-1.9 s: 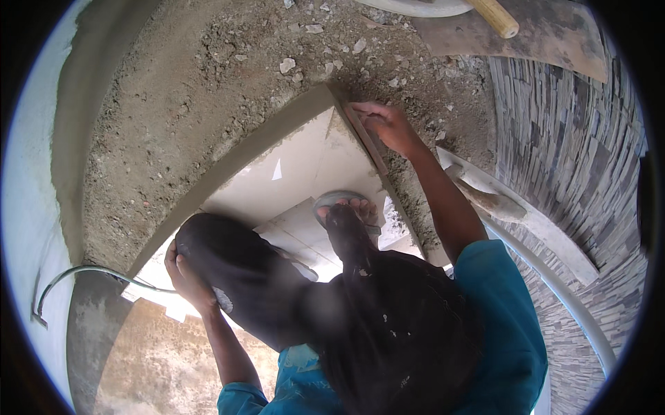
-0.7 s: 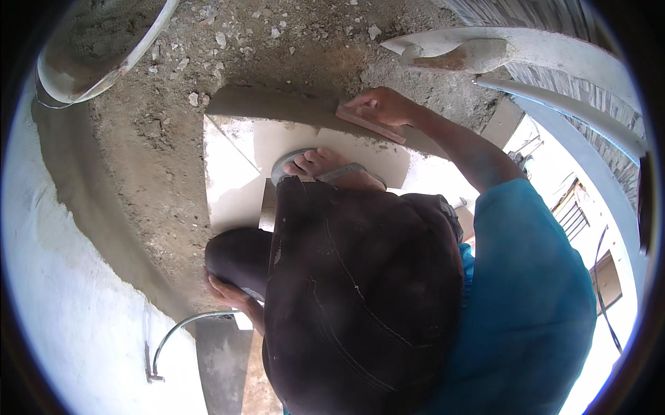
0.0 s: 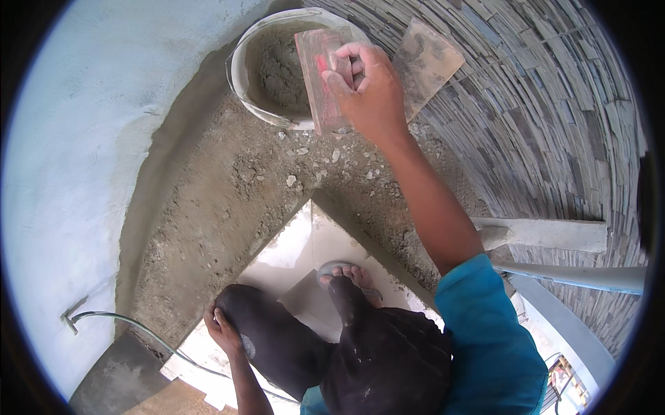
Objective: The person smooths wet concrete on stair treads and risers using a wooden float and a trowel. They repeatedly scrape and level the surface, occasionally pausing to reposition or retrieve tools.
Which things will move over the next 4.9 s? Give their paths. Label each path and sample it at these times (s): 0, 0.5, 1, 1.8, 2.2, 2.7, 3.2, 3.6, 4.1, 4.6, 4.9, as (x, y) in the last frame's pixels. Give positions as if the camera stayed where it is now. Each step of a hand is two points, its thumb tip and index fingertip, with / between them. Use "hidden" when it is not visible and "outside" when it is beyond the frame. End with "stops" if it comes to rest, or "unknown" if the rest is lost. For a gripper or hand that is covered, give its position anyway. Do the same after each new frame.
small wooden float with red marking: (324, 79) (356, 44) (347, 34) (357, 44) stops
left hand: (216, 309)/(213, 301) (219, 309)/(217, 301) (221, 311)/(217, 302) (308, 352)/(314, 350) (361, 387)/(367, 386) (416, 341)/(416, 340) (399, 339)/(399, 339) (363, 366)/(361, 366) (269, 371)/(268, 367) (213, 288)/(215, 283) (199, 262)/(198, 255)
right hand: (331, 80)/(340, 58) (352, 43)/(354, 27) (327, 64)/(327, 49) (318, 250)/(324, 247) (255, 239)/(253, 236) (236, 274)/(233, 272) (222, 307)/(217, 301) (297, 298)/(288, 283) (436, 320)/(440, 311) (404, 328)/(425, 316) (461, 348)/(476, 348)

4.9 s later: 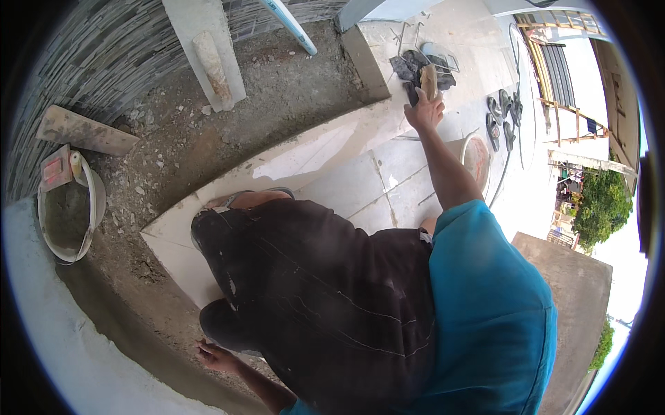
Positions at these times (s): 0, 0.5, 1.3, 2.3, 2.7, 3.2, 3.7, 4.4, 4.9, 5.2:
folded brown paper pad: (428, 82) (312, 78) (108, 191) (169, 199) (159, 205) (164, 199) (165, 203) (171, 199) (181, 195) (186, 187)
left hand: (199, 343)/(197, 341) (157, 301)/(151, 292) (125, 307)/(120, 285) (230, 364)/(232, 363) (227, 359)/(232, 356) (232, 359)/(238, 351) (233, 361)/(238, 354) (231, 357)/(234, 354) (234, 358)/(232, 358) (242, 351)/(225, 356)
right hand: (405, 108)/(415, 90) (361, 71)/(352, 67) (127, 162)/(133, 159) (187, 200)/(190, 195) (175, 206)/(180, 203) (177, 200)/(183, 198) (177, 203)/(183, 203) (182, 198)/(186, 197) (197, 194)/(203, 192) (201, 189)/(208, 188)

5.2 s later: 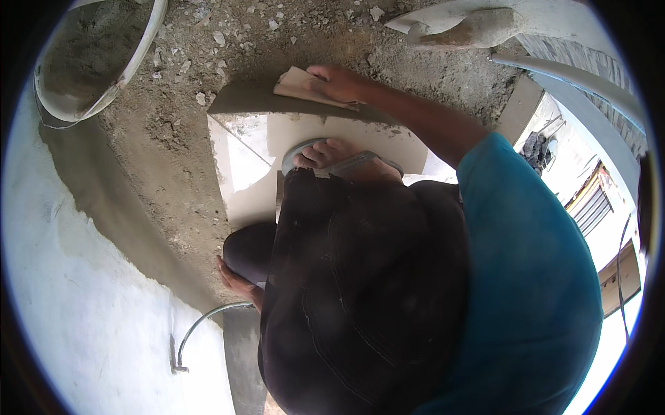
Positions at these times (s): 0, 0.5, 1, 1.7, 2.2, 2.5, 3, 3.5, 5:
folded brown paper pad: (306, 87) (285, 93) (296, 87) (373, 103) (443, 118) (333, 98) (339, 95) (379, 100) (425, 113)
left hand: (243, 264)/(218, 257) (235, 262)/(221, 255) (211, 258)/(208, 251) (210, 253)/(204, 248) (208, 245)/(201, 239) (207, 243)/(200, 236) (207, 243)/(200, 235) (201, 242)/(199, 237) (202, 237)/(197, 229)
right hand: (308, 88)/(311, 86) (292, 93)/(298, 90) (307, 91)/(309, 83) (363, 101)/(359, 99) (429, 110)/(431, 109) (345, 99)/(349, 99) (349, 97)/(355, 96) (386, 101)/(388, 103) (434, 114)/(434, 113)

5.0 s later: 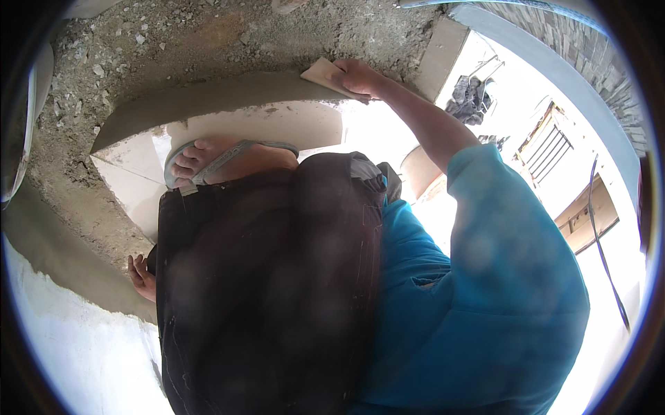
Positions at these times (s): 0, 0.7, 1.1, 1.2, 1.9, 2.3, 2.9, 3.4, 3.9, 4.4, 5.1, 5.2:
folded brown paper pad: (331, 79) (382, 78) (419, 93) (412, 91) (390, 87) (266, 96) (209, 95) (244, 75) (302, 63) (129, 253) (100, 157) (101, 150)
left hand: (136, 258)/(132, 251) (134, 259)/(132, 252) (134, 257)/(133, 250) (134, 256)/(132, 249) (138, 258)/(135, 250) (140, 257)/(135, 249) (140, 252)/(133, 245) (139, 253)/(133, 246) (131, 241)/(125, 232) (111, 268)/(98, 229) (99, 162)/(91, 150) (100, 155)/(93, 142)
right hand: (341, 77)/(343, 77) (378, 73)/(379, 73) (418, 89)/(422, 89) (411, 87)/(412, 89) (379, 80)/(378, 75) (261, 90)/(262, 90) (207, 95)/(213, 91) (228, 73)/(234, 72) (283, 60)/(279, 58) (112, 237)/(121, 233) (192, 203)/(190, 197) (192, 202)/(189, 197)

